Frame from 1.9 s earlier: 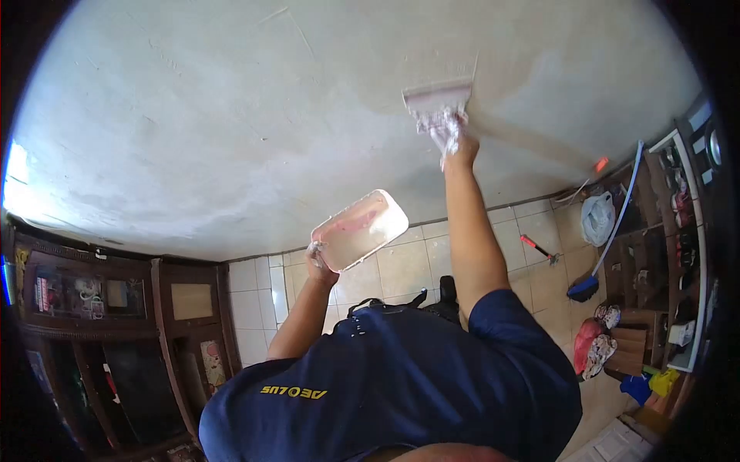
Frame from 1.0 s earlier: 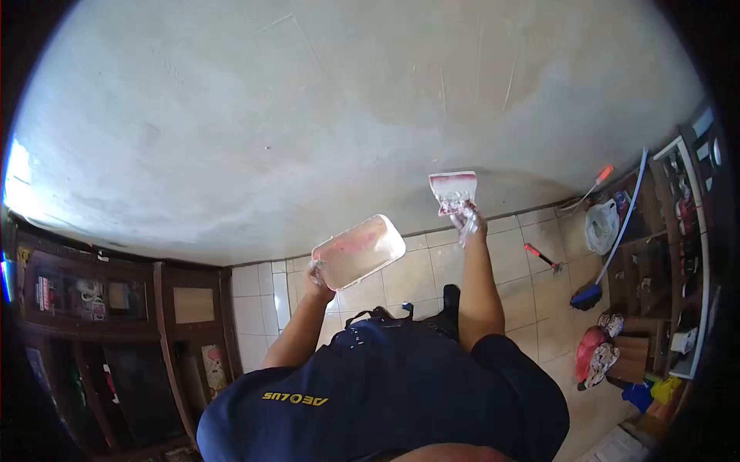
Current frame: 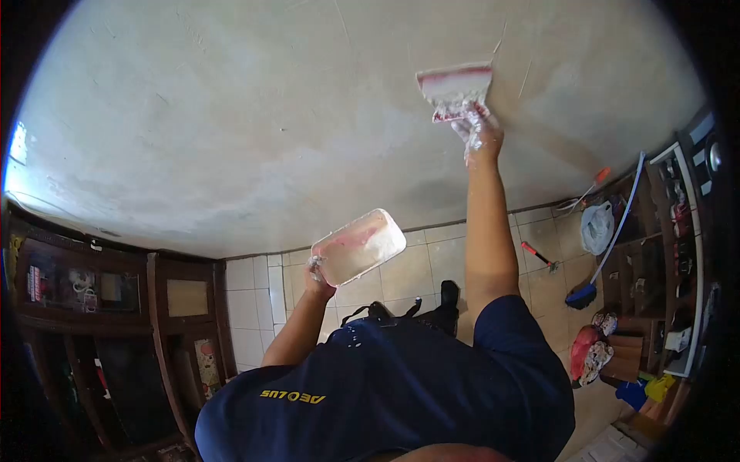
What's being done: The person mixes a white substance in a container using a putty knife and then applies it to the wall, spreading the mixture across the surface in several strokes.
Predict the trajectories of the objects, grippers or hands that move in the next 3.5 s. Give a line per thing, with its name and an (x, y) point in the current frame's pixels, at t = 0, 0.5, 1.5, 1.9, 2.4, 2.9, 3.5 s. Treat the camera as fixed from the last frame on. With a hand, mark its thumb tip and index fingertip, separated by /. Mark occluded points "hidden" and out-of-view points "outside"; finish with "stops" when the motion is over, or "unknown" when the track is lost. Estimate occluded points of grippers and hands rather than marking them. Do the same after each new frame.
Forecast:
wide red putty knife: (456, 91) (493, 83) (494, 123) (478, 102) (436, 164) (432, 141) (430, 133)
right hand: (470, 106)/(468, 104) (507, 105)/(502, 94) (502, 133)/(499, 131) (503, 123)/(489, 115) (449, 172)/(448, 171) (445, 153)/(445, 156) (446, 140)/(444, 143)

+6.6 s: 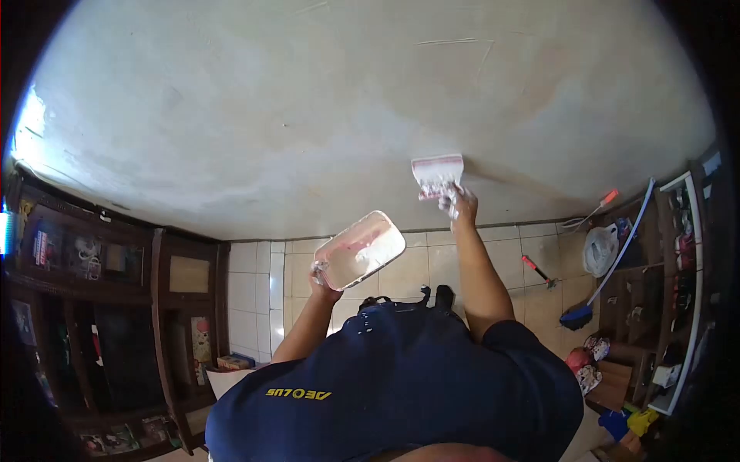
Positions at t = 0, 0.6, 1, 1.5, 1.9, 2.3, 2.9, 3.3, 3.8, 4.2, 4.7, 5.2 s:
wide red putty knife: (438, 174) (416, 135) (434, 161) (408, 226) (409, 233) (437, 211) (385, 251) (385, 246) (443, 212) (407, 231) (479, 243) (431, 250)
right hand: (449, 181)/(449, 184) (422, 145)/(423, 149) (446, 186)/(450, 183) (434, 235)/(438, 228) (431, 238)/(431, 232) (455, 229)/(461, 225) (410, 274)/(400, 263) (402, 271)/(394, 260) (458, 201)/(454, 194) (417, 206)/(420, 197) (473, 225)/(471, 226) (434, 227)/(433, 227)

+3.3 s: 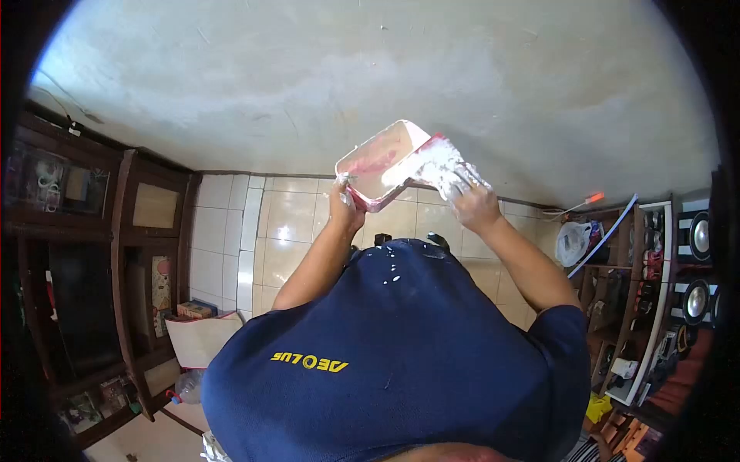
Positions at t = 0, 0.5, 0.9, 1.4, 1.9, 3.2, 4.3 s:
pink rectangular plastic container: (383, 164) (392, 163) (396, 166) (389, 159) (391, 170) (394, 186) (406, 146)
wide red putty knife: (437, 164) (493, 144) (457, 155) (516, 187) (472, 184) (432, 192) (482, 138)
left hand: (346, 171)/(362, 162) (348, 169)/(359, 154) (348, 166)/(367, 155) (339, 170)/(352, 154) (351, 172)/(354, 156) (356, 172)/(363, 165) (363, 134)/(376, 131)
right hand: (453, 196)/(447, 182) (513, 136)/(507, 129) (475, 129)/(475, 123) (515, 168)/(509, 170) (482, 158)/(476, 160) (429, 172)/(425, 166) (508, 158)/(479, 140)

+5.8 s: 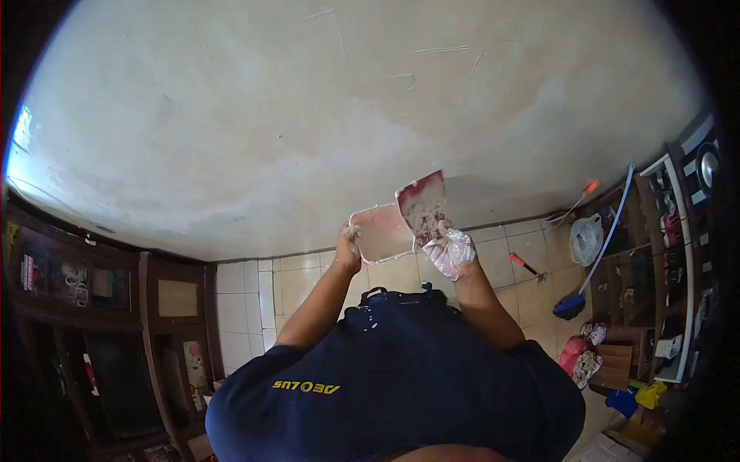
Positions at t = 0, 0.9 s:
wide red putty knife: (424, 206) (497, 110)
right hand: (448, 218)/(436, 212) (508, 127)/(506, 124)

